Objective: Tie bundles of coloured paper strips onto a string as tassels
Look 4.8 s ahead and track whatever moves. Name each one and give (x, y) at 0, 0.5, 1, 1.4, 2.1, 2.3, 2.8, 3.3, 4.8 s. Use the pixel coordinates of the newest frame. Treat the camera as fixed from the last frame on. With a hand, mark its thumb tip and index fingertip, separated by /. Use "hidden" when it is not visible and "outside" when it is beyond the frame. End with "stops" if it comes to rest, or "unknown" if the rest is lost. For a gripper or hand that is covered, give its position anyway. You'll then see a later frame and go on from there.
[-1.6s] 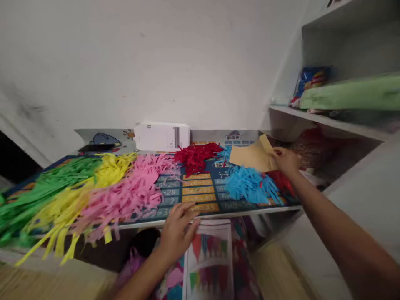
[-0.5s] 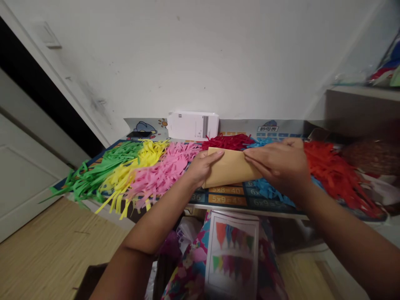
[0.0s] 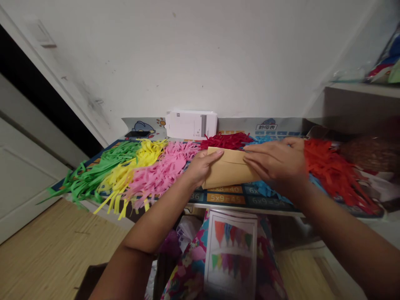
tan paper envelope: (232, 167) (232, 168) (234, 152) (233, 144) (230, 160) stops
white packet with tassel garland picture: (231, 253) (231, 253) (231, 253) (231, 253) (240, 258) (242, 261) (244, 273) (233, 257) (240, 258)
left hand: (226, 151)/(228, 155) (228, 151)/(229, 156) (219, 127)/(219, 132) (217, 118)/(218, 123) (238, 249)/(244, 233) (235, 254)/(244, 244) (230, 268)/(241, 260) (216, 256)/(225, 247) (222, 274)/(239, 254)
right hand: (246, 157)/(243, 155) (251, 159)/(241, 157) (267, 204)/(279, 181) (250, 217)/(271, 187) (249, 247)/(269, 213) (250, 252)/(272, 221) (254, 263)/(279, 226) unknown

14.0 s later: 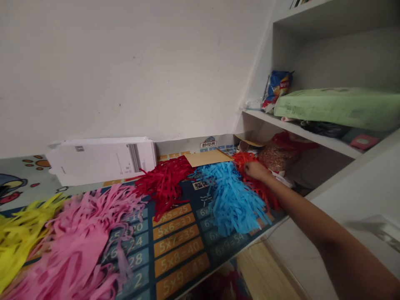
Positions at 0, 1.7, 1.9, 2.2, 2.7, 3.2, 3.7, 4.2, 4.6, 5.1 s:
orange fringed paper tassel: (249, 165) (261, 152) (258, 151) (230, 152) (159, 253) (158, 270) (173, 252) (198, 246) (179, 262) (185, 245)
right hand: (242, 170)/(244, 168) (272, 127)/(272, 129) (260, 120)/(262, 122) (226, 129)/(228, 132) (181, 261)/(174, 268) (178, 282)/(169, 284) unknown

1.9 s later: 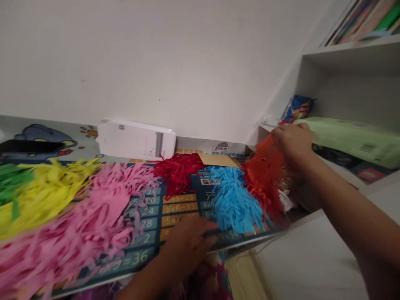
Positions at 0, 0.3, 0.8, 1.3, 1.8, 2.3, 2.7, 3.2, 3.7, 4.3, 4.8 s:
orange fringed paper tassel: (267, 160) (243, 153) (169, 219) (167, 231) (180, 221) (197, 228) (181, 234) (187, 223) (189, 226) (188, 227) (192, 222)
left hand: (213, 237)/(218, 232) (247, 170)/(252, 154) (156, 237)/(163, 225) (163, 264)/(170, 236) (156, 248)/(173, 218) (190, 240)/(193, 229) (150, 259)/(153, 237) (178, 239)/(182, 235) (178, 223)/(173, 227) (178, 224)/(172, 228) (184, 239)/(183, 232)
right hand: (274, 133)/(275, 135) (244, 133)/(245, 136) (186, 229)/(179, 232) (180, 244)/(173, 243) unknown

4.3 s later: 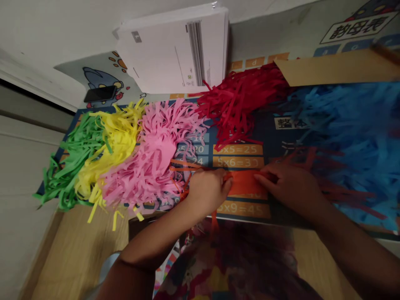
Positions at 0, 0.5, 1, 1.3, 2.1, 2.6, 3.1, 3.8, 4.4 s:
left hand: (229, 179)/(221, 179) (236, 200)/(235, 190) (231, 190)/(234, 184) (229, 185)/(229, 185) (225, 175)/(217, 182) (236, 189)/(229, 186) (228, 178)/(226, 179) (221, 174)/(218, 178) (231, 181)/(232, 179)
right hand: (257, 174)/(262, 178) (270, 188)/(262, 186) (260, 191)/(259, 187) (261, 180)/(259, 180) (256, 169)/(265, 175) (255, 181)/(256, 182) (257, 174)/(257, 176) (262, 171)/(267, 175) (256, 179)/(252, 179)

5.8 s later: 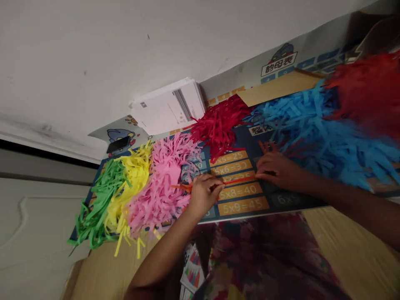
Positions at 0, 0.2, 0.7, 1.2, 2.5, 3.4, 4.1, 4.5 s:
orange fringed paper tassel: (238, 181) (238, 181) (240, 180) (249, 205) (227, 241) (225, 257) (239, 239) (240, 243)
left hand: (222, 184)/(223, 186) (223, 183)/(222, 186) (235, 185)/(235, 185) (245, 218)/(252, 213) (225, 213)/(227, 214) (228, 208)/(230, 205) (245, 206)/(247, 207) (246, 211)/(250, 211)
right hand: (255, 174)/(257, 177) (254, 173)/(257, 176) (247, 177)/(249, 181) unknown

